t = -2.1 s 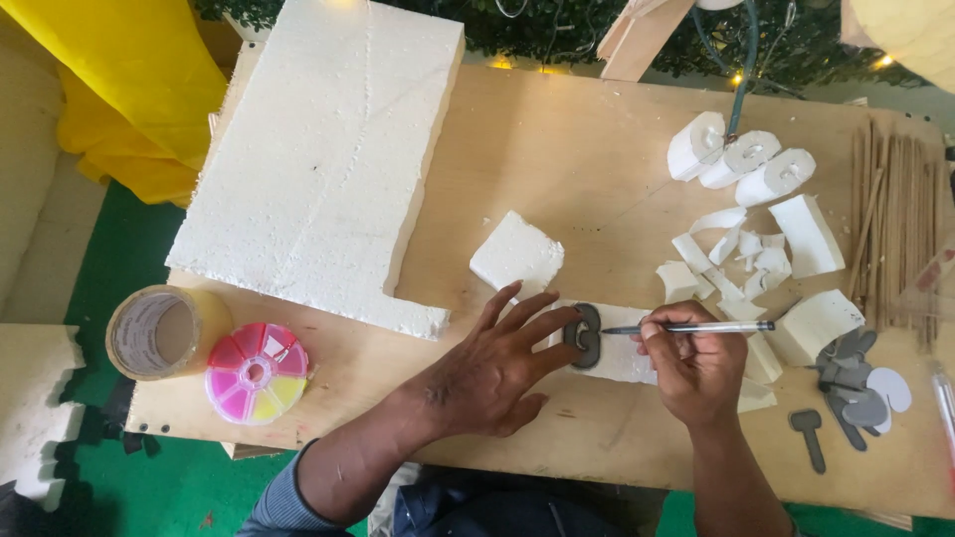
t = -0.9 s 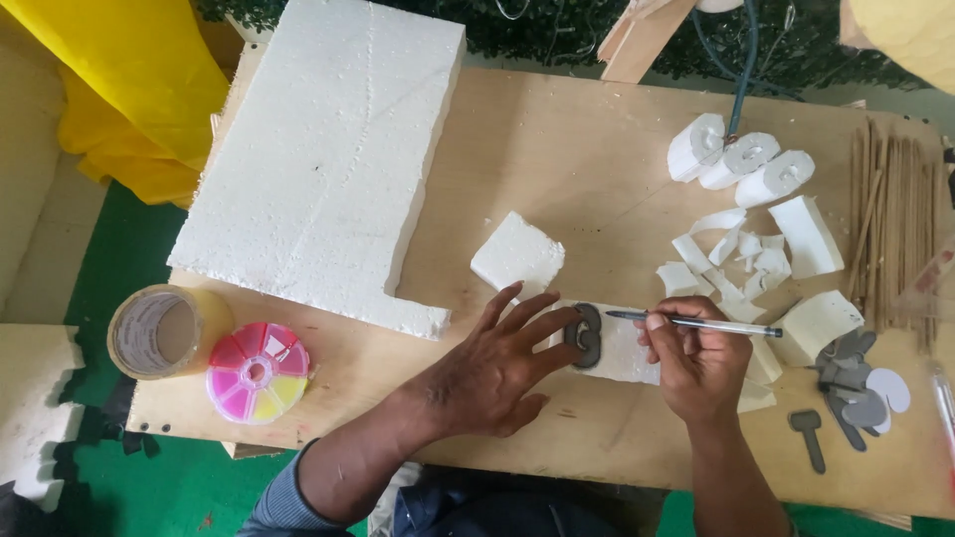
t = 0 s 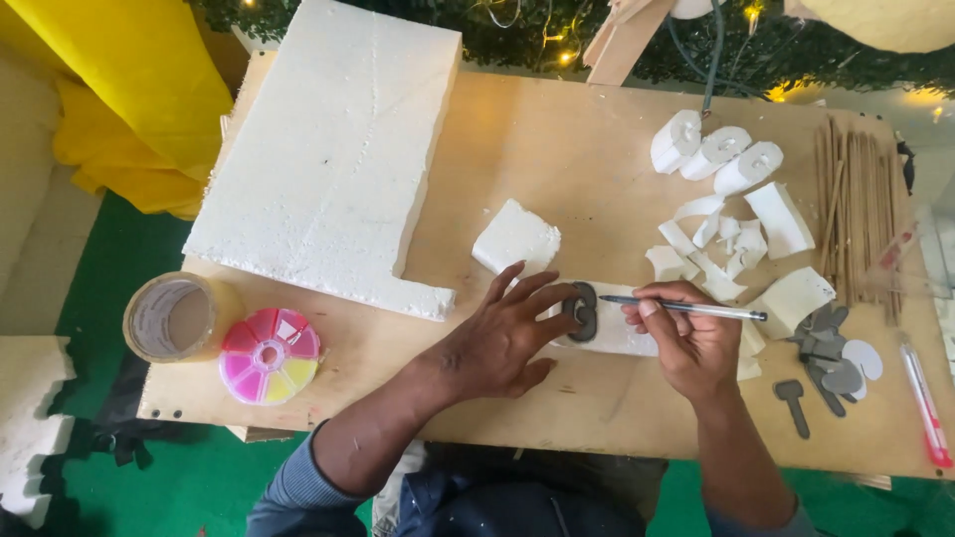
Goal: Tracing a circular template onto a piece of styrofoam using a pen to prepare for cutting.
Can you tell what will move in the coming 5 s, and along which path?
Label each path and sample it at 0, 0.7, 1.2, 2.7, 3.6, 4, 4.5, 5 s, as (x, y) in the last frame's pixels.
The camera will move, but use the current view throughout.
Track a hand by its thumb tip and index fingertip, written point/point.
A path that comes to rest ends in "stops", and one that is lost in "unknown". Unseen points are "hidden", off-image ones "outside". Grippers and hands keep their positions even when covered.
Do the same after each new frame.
black and clear ballpoint pen: (682, 306) (682, 353) (725, 374) (649, 330) (670, 298) (636, 301) stops
gray letter G template: (580, 312) (574, 319) (565, 295) (559, 262) (616, 307) (601, 304) (594, 306) (593, 302)
rectangular styrofoam strip: (606, 319) (606, 319) (606, 319) (590, 310) (589, 310) (584, 308) stops
left hand: (545, 362)/(574, 330) (568, 350)/(578, 321) (556, 307)/(562, 302) (543, 291)/(552, 290) (594, 372)/(612, 338) (576, 360)/(596, 301) (557, 345)/(578, 272) (566, 350)/(581, 276)
right hand: (642, 305)/(634, 303) (644, 339)/(636, 338) (697, 355)/(681, 341) (614, 351)/(630, 292) (623, 326)/(628, 277) (588, 349)/(598, 281) (592, 341)/(598, 281) (595, 338)/(594, 284)

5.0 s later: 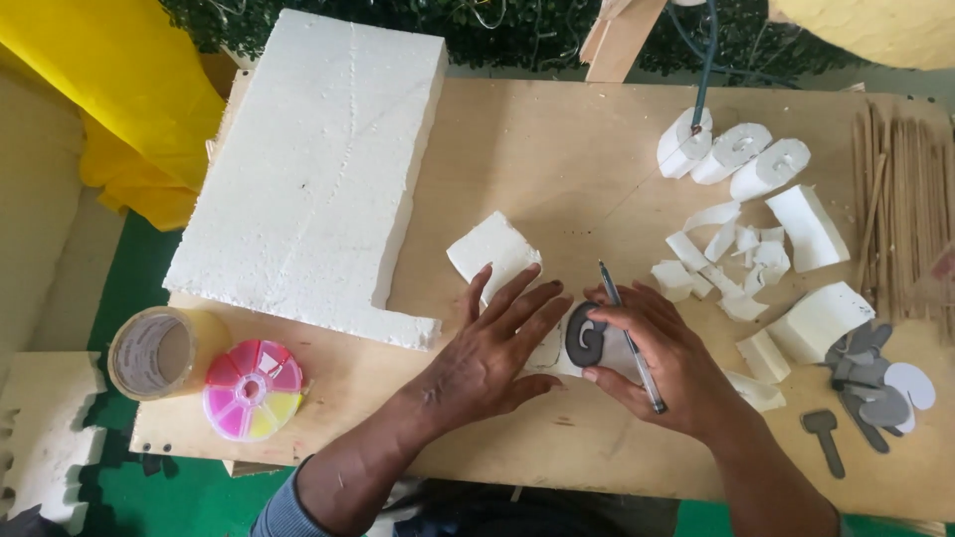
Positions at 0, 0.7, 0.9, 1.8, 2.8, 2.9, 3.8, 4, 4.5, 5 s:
left hand: (558, 385)/(570, 306) (565, 384)/(579, 314) (565, 383)/(581, 319) (568, 378)/(578, 331) (571, 372)/(577, 281) (571, 372)/(580, 283) (569, 373)/(581, 286) (569, 371)/(578, 281) (570, 372)/(572, 279) (573, 393)/(582, 357)

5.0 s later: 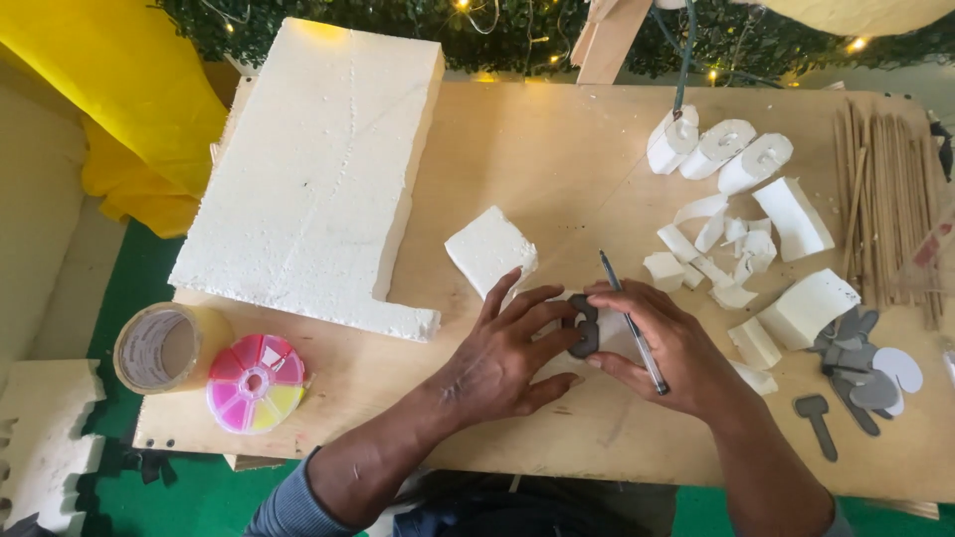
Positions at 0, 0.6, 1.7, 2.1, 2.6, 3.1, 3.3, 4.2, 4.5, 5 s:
black and clear ballpoint pen: (631, 322) (695, 316) (697, 295) (682, 289) (642, 329) (641, 328) (642, 325) (651, 323) (671, 320) (658, 326)
left hand: (571, 378)/(579, 342) (569, 381)/(576, 346) (579, 389)/(582, 331) (579, 389)/(583, 310) (568, 376)/(584, 308) (567, 378)/(576, 338) (566, 381)/(576, 342) (569, 403)/(591, 354) stops
right hand: (593, 359)/(589, 303) (667, 305)/(646, 279) (645, 313)/(642, 318) (643, 329)/(638, 354) (619, 352)/(634, 365) (619, 355)/(636, 365) (618, 352)/(631, 362) (616, 351)/(621, 356) (628, 345)/(622, 344) (620, 344)/(612, 343)

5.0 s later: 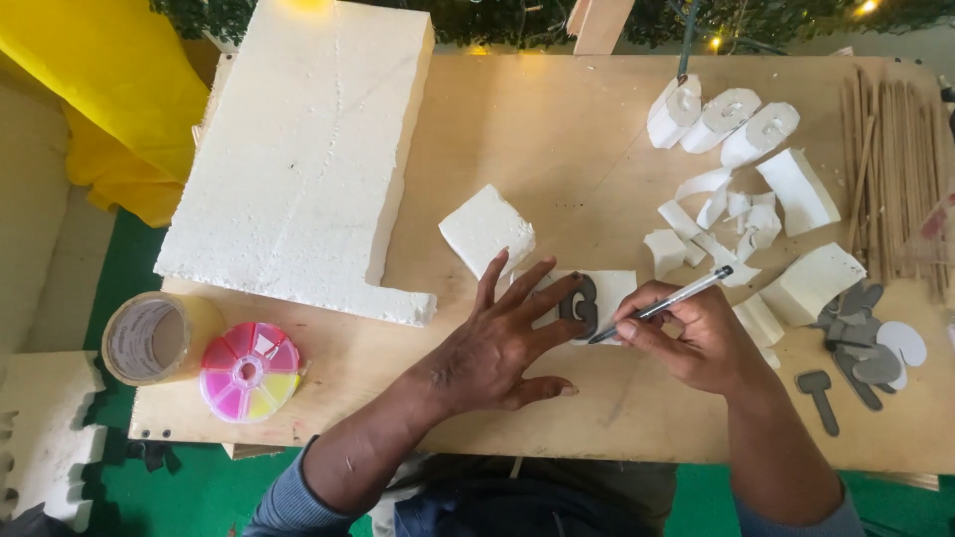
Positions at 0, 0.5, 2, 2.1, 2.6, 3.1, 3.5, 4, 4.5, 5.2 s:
black and clear ballpoint pen: (660, 306) (663, 298) (687, 279) (688, 282) (718, 278) (692, 338) (681, 351) (665, 358) (667, 364) (677, 374)
right hand: (620, 325)/(612, 324) (624, 320)/(617, 320) (647, 296)/(636, 295) (646, 295)/(636, 294) (650, 292)/(648, 282) (637, 323)/(635, 317) (629, 326)/(629, 314) (622, 327)/(621, 318) (622, 330)/(620, 323) (622, 341)/(623, 340)

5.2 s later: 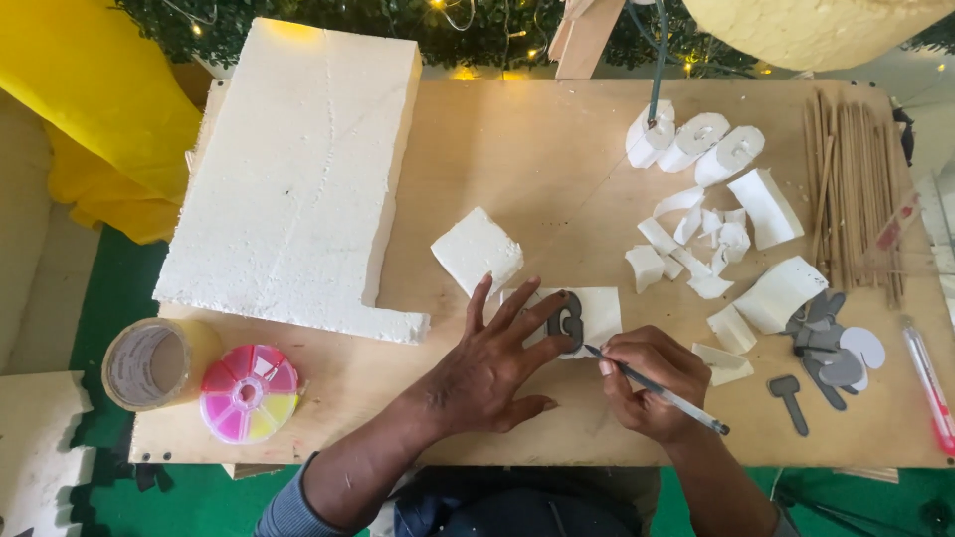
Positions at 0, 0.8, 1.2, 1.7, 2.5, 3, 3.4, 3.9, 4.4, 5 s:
black and clear ballpoint pen: (657, 388) (668, 313) (665, 315) (675, 314) (632, 345) (673, 325) (663, 328) (666, 333) (658, 312) (652, 315)
right hand: (606, 358)/(606, 356) (618, 312)/(614, 315) (615, 313)/(610, 314) (622, 307)/(618, 306) (602, 325)/(589, 300) (628, 317)/(611, 305) (617, 320)/(610, 313) (619, 323)/(610, 318) (612, 303)/(608, 292) (609, 304)/(605, 295)

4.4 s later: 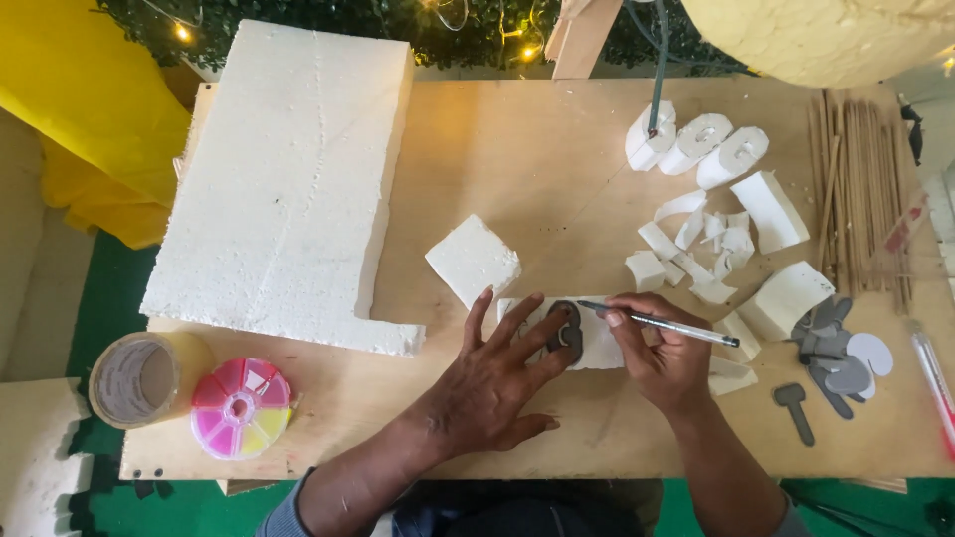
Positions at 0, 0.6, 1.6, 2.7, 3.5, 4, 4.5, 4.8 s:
black and clear ballpoint pen: (660, 322) (654, 326) (659, 337) (643, 315) stops
right hand: (612, 313)/(608, 302) (609, 315)/(605, 305) (611, 323)/(609, 312) (595, 308)/(592, 302) (601, 310)/(599, 306) (599, 309)/(600, 300) (588, 312)/(590, 303) (591, 312)/(594, 303)

